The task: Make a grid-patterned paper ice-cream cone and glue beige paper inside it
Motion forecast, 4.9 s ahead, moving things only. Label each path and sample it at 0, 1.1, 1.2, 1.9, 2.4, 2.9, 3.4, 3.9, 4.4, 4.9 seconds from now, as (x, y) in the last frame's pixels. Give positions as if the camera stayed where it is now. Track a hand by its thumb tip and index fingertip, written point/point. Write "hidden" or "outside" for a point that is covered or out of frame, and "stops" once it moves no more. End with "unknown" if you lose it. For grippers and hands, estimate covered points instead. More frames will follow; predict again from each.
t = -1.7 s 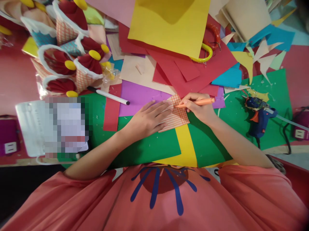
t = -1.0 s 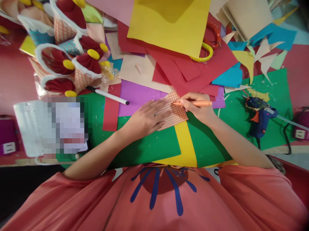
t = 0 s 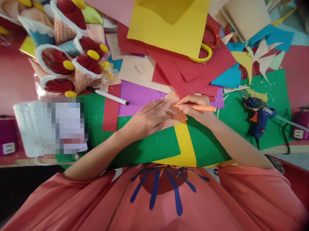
grid-patterned peach paper: (172, 110) (171, 108) (171, 107) (171, 107) (171, 106) (170, 106) (170, 106) (170, 106) (171, 105) (177, 120)
orange marker: (197, 107) (197, 106) (197, 106) (198, 106) (197, 107) (197, 107) (197, 107) (196, 107) (200, 104) (201, 102)
left hand: (163, 123)/(172, 114) (163, 121)/(172, 114) (163, 121)/(171, 114) (165, 124)/(174, 116) (164, 123)/(173, 115) (163, 123)/(173, 114) (164, 123)/(174, 115) (165, 123)/(174, 115) (164, 123)/(173, 116) (168, 133)/(175, 121)
right hand: (178, 106)/(177, 109) (177, 105)/(185, 111) (177, 105)/(184, 111) (178, 108)/(186, 114) (177, 106)/(185, 112) (177, 108)/(185, 113) (178, 109)/(186, 115) (178, 110)/(187, 115) (182, 102)/(187, 110) (184, 97)/(185, 103)

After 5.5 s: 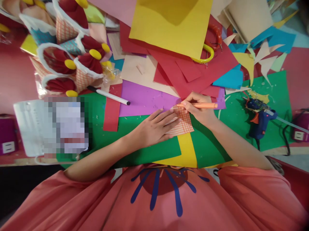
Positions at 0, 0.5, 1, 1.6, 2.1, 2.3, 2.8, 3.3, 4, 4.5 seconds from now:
grid-patterned peach paper: (179, 121) (179, 122) (179, 119) (177, 118) (178, 117) (177, 114) (177, 114) (176, 114) (175, 110) (175, 110)
left hand: (172, 135)/(180, 120) (172, 135)/(180, 120) (169, 132)/(178, 119) (168, 130)/(174, 114) (168, 129)/(174, 115) (168, 127)/(174, 113) (167, 127)/(174, 112) (167, 127)/(173, 112) (164, 121)/(176, 110) (164, 121)/(175, 111)
right hand: (181, 101)/(186, 107) (182, 101)/(186, 108) (187, 97)/(188, 104) (182, 102)/(186, 107) (183, 101)/(188, 108) (183, 101)/(188, 109) (180, 104)/(187, 110) stops

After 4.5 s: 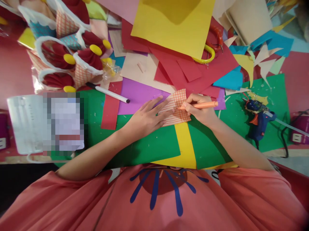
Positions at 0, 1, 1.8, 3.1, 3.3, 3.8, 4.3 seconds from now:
grid-patterned peach paper: (175, 109) (174, 106) (173, 105) (178, 117) (178, 117) (179, 117) (179, 114)
orange marker: (198, 106) (198, 106) (200, 108) (204, 103) (200, 103) (199, 104) (207, 104)
left hand: (163, 120)/(175, 110) (164, 119)/(173, 108) (165, 121)/(172, 109) (167, 130)/(178, 120) (167, 131)/(178, 119) stops
right hand: (181, 104)/(186, 110) (182, 104)/(187, 110) (181, 110)/(188, 115) (187, 97)/(184, 100) (184, 99)/(181, 103) (183, 100)/(181, 106) (190, 96)/(187, 102)

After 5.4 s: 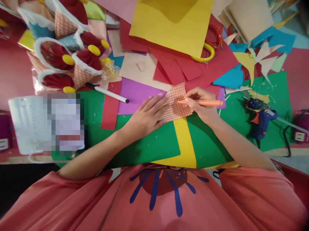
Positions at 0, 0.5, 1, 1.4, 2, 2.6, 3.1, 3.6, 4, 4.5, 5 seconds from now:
grid-patterned peach paper: (175, 105) (175, 104) (175, 104) (175, 104) (175, 104) (175, 104) (175, 104) (175, 104) (178, 111) (180, 117) (180, 117)
orange marker: (200, 103) (194, 103) (196, 104) (197, 104) (198, 105) (199, 106) (199, 107) (201, 106) (209, 107) (198, 103) (198, 103)
left hand: (166, 121)/(170, 106) (166, 120)/(171, 107) (165, 120)/(171, 107) (165, 120)/(171, 107) (165, 120)/(171, 108) (166, 120)/(171, 108) (166, 120)/(171, 107) (165, 120)/(170, 107) (169, 128)/(174, 116) (168, 130)/(177, 119) (168, 131)/(177, 119)
right hand: (185, 98)/(186, 102) (179, 102)/(179, 103) (180, 102)/(183, 107) (180, 102)/(187, 109) (180, 104)/(188, 110) (180, 106)/(189, 112) (181, 108)/(190, 114) (182, 107)/(192, 114) (195, 96)/(192, 103) (182, 98)/(183, 105) (182, 99)/(184, 106)

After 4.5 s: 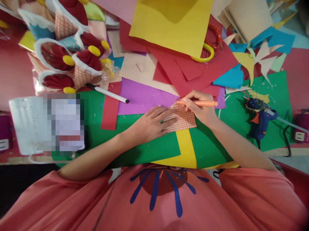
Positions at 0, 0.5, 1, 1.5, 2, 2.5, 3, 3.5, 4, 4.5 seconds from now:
grid-patterned peach paper: (180, 117) (180, 117) (180, 117) (180, 117) (180, 117) (179, 112) (179, 112) (179, 112) (178, 108) (178, 108)
left hand: (168, 130)/(177, 119) (168, 131)/(177, 119) (168, 130)/(177, 119) (168, 130)/(176, 120) (167, 130)/(177, 120) (168, 128)/(175, 117) (169, 127)/(175, 113) (169, 127)/(174, 113) (168, 124)/(174, 109) (168, 123)/(173, 109)
right hand: (182, 98)/(183, 105) (182, 99)/(184, 106) (181, 101)/(184, 107) (181, 101)/(185, 108) (181, 98)/(184, 105) (188, 95)/(187, 102) (181, 100)/(182, 105) stops

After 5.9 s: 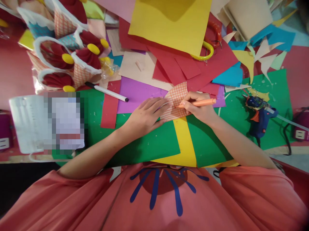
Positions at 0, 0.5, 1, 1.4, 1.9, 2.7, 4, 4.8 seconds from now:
grid-patterned peach paper: (176, 103) (176, 103) (176, 103) (176, 103) (177, 103) (184, 118) (183, 118) (180, 109)
orange marker: (197, 104) (198, 104) (197, 105) (197, 106) (205, 101) (199, 101) (203, 100) (196, 102)
left hand: (167, 120)/(171, 105) (167, 120)/(171, 105) (167, 121)/(171, 105) (168, 120)/(171, 105) (167, 120)/(171, 105) (171, 131)/(178, 118) (171, 130)/(177, 118) (167, 122)/(173, 110)
right hand: (180, 102)/(182, 108) (180, 103)/(184, 109) (181, 107)/(185, 113) (181, 109)/(187, 115) (191, 94)/(184, 97) (179, 96)/(187, 105) (180, 97)/(190, 106) (178, 98)/(183, 103)

